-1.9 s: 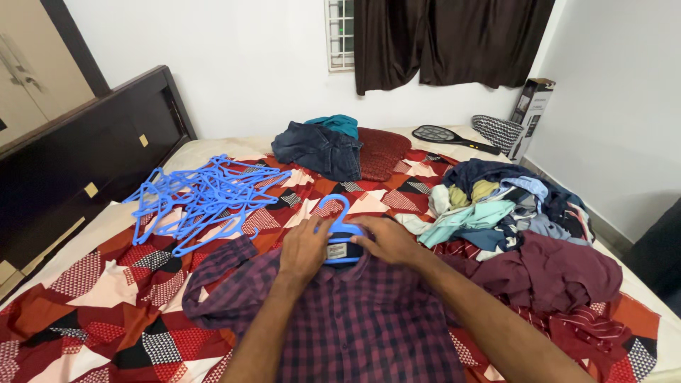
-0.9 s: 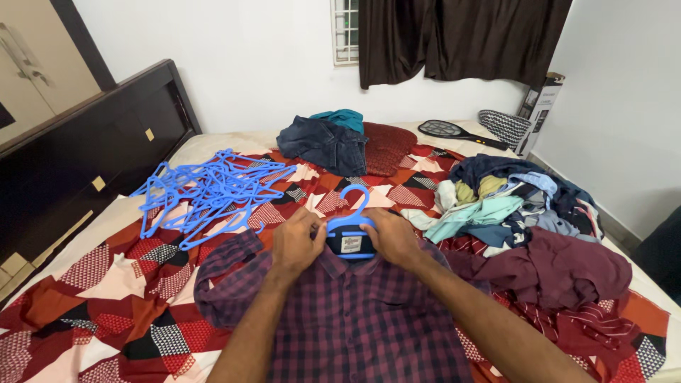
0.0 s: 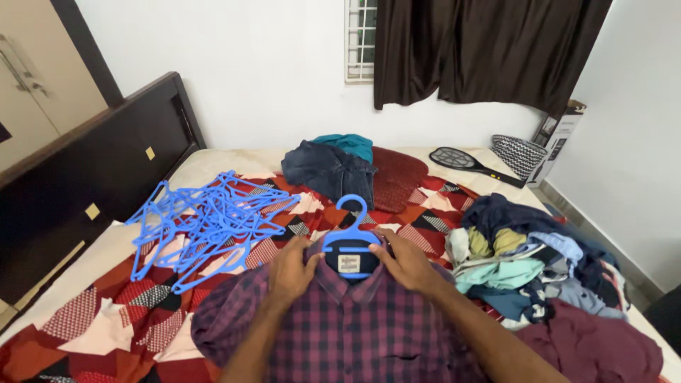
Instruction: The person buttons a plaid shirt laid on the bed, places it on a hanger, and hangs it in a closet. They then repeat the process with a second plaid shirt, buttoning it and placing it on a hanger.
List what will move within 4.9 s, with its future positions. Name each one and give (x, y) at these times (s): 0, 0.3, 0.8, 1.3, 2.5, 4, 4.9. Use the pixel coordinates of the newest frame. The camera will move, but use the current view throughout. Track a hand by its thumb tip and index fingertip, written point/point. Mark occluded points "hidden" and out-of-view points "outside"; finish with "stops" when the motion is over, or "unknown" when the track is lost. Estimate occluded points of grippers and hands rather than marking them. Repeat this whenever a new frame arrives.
purple plaid shirt: (351, 335) (327, 288) (230, 223) (71, 225) outside hidden hidden
blue plastic hanger: (350, 234) (328, 170) (230, 81) (46, 70) hidden hidden hidden
left hand: (321, 255)/(312, 246) (295, 195)/(282, 181) (191, 115)/(173, 116) outside unknown
right hand: (374, 247)/(374, 230) (370, 181)/(359, 179) (269, 105)/(273, 86) (100, 95)/(103, 76) outside unknown

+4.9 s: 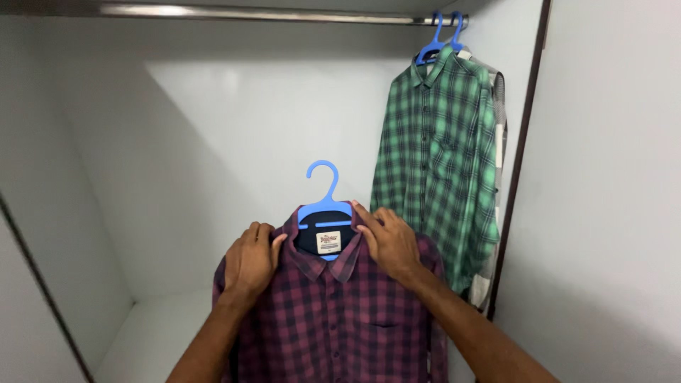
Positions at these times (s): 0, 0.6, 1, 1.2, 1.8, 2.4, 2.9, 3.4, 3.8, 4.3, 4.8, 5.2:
purple plaid shirt: (332, 324) (350, 244) (363, 233) (367, 227) (379, 191) (385, 147) (392, 139) (394, 136) (394, 137) (394, 143) (403, 157) (393, 174)
blue plastic hanger: (326, 204) (333, 147) (344, 141) (352, 136) (363, 104) (369, 71) (362, 67) (365, 63) (367, 66) (371, 67) (369, 79) (345, 98)
left hand: (283, 236)/(271, 234) (315, 175)/(305, 174) (324, 168)/(316, 167) (329, 162)/(321, 161) (348, 122)/(342, 124) (363, 79)/(360, 79) (369, 73)/(366, 71) (366, 70)/(365, 73) (368, 76)/(367, 73) (372, 86)/(368, 71) (390, 120)/(377, 91) (393, 153)/(382, 121)
right hand: (359, 229)/(354, 202) (369, 169)/(365, 148) (377, 162)/(373, 141) (381, 156)/(379, 136) (396, 121)/(396, 101) (408, 77)/(409, 58) (413, 70)/(415, 50) (408, 63)/(411, 45) (405, 72)/(406, 53) (409, 72)/(407, 50) (427, 80)/(419, 56) (420, 120)/(422, 77)

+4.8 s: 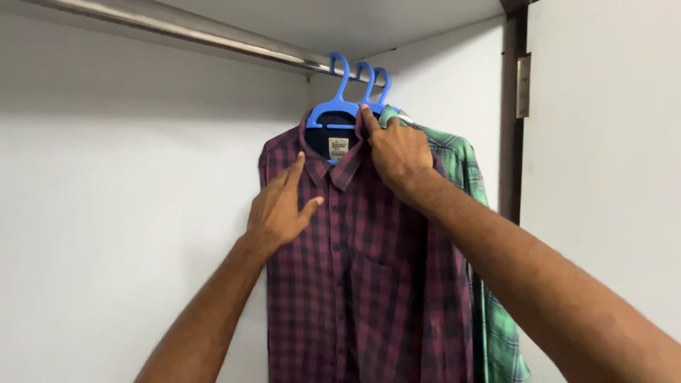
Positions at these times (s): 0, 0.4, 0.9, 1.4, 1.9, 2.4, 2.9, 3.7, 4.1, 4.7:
purple plaid shirt: (351, 266) (340, 304) (340, 304) (340, 304) (340, 304) (340, 304) hidden hidden hidden hidden
blue plastic hanger: (336, 104) (289, 139) (289, 139) (289, 139) (289, 139) hidden hidden hidden hidden hidden
left hand: (320, 201)/(296, 152) (332, 260)/(310, 203) (361, 280)/(346, 212) (493, 380)/(477, 281) outside unknown
right hand: (381, 140)/(366, 103) (378, 201)/(386, 132) (409, 281)/(406, 214) (496, 379)/(499, 293) outside unknown

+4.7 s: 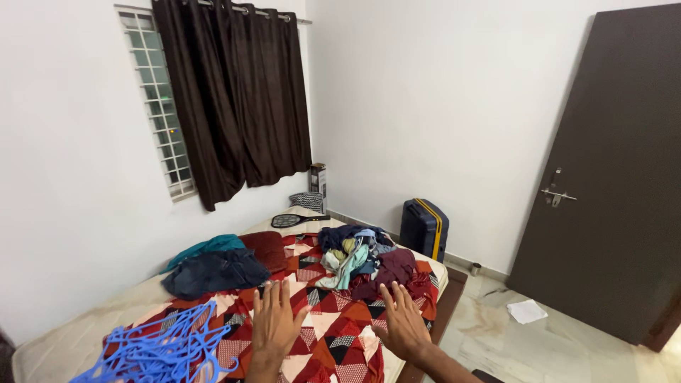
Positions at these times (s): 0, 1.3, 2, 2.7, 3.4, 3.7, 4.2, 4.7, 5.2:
left hand: (309, 305)/(282, 280) (333, 242)/(313, 220) (332, 239)/(313, 220) (325, 230)/(310, 211) (328, 236)/(309, 221) (331, 232)/(310, 218) (325, 245)/(305, 235) (330, 257)/(311, 249) (307, 311)/(298, 308)
right hand: (372, 328)/(386, 283) (377, 244)/(386, 216) (374, 238)/(379, 213) (364, 234)/(371, 214) (360, 236)/(361, 218) (359, 232)/(359, 215) (359, 234)/(357, 219) (353, 236)/(352, 226) (355, 240)/(355, 232)

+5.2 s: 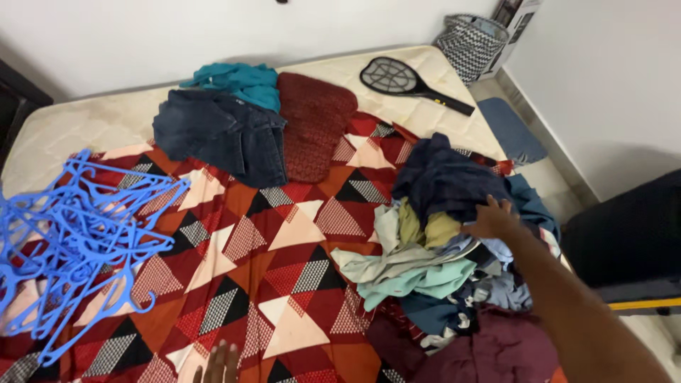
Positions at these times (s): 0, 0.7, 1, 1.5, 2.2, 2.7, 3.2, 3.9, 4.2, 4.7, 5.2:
navy plaid shirt: (452, 183) (461, 208) (453, 231) (404, 302) outside outside outside outside outside outside outside
left hand: (238, 355)/(232, 334) (270, 364)/(237, 310) (281, 374)/(256, 307) outside/(311, 336) (78, 347)/(90, 309) outside outside/(119, 370) (48, 358)/(57, 345) outside outside/(22, 355) outside
right hand: (461, 232)/(477, 208) (473, 265)/(469, 264) (430, 317)/(435, 310) (310, 367)/(310, 365) (166, 305)/(156, 283) (197, 276)/(186, 253) outside/(107, 380) outside/(265, 374) (278, 332)/(270, 327) (286, 261)/(290, 269) outside/(261, 360)

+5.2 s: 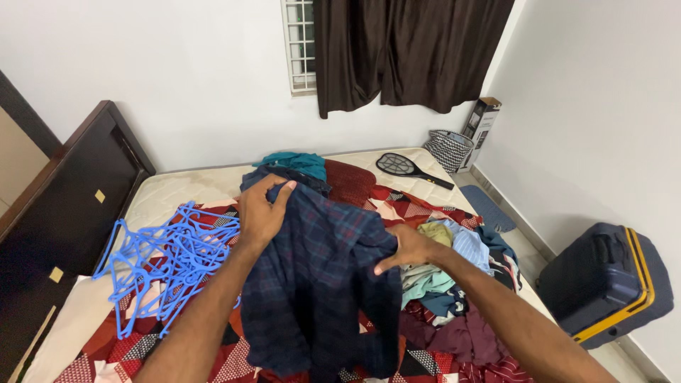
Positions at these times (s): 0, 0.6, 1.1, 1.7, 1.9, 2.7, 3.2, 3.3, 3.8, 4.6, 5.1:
navy plaid shirt: (317, 282) (323, 276) (339, 286) (333, 303) (341, 296) (352, 340) (337, 334) (333, 329) (341, 351) (341, 351) (344, 358)
left hand: (291, 185)/(285, 186) (274, 198)/(265, 198) (268, 247)/(266, 234) (243, 235)/(242, 227) (241, 231)/(243, 229) (224, 283)/(233, 277) (238, 261)/(236, 256) (238, 252)/(230, 246) (278, 314)/(252, 297) outside outside
right hand: (380, 271)/(378, 249) (389, 227)/(399, 227) (404, 229)/(407, 216) (446, 225)/(437, 217) (452, 224)/(445, 218) (479, 264)/(470, 255) (417, 230)/(416, 224) (403, 222)/(402, 213) (378, 322)/(381, 296) outside/(425, 378) (404, 377)/(421, 367)

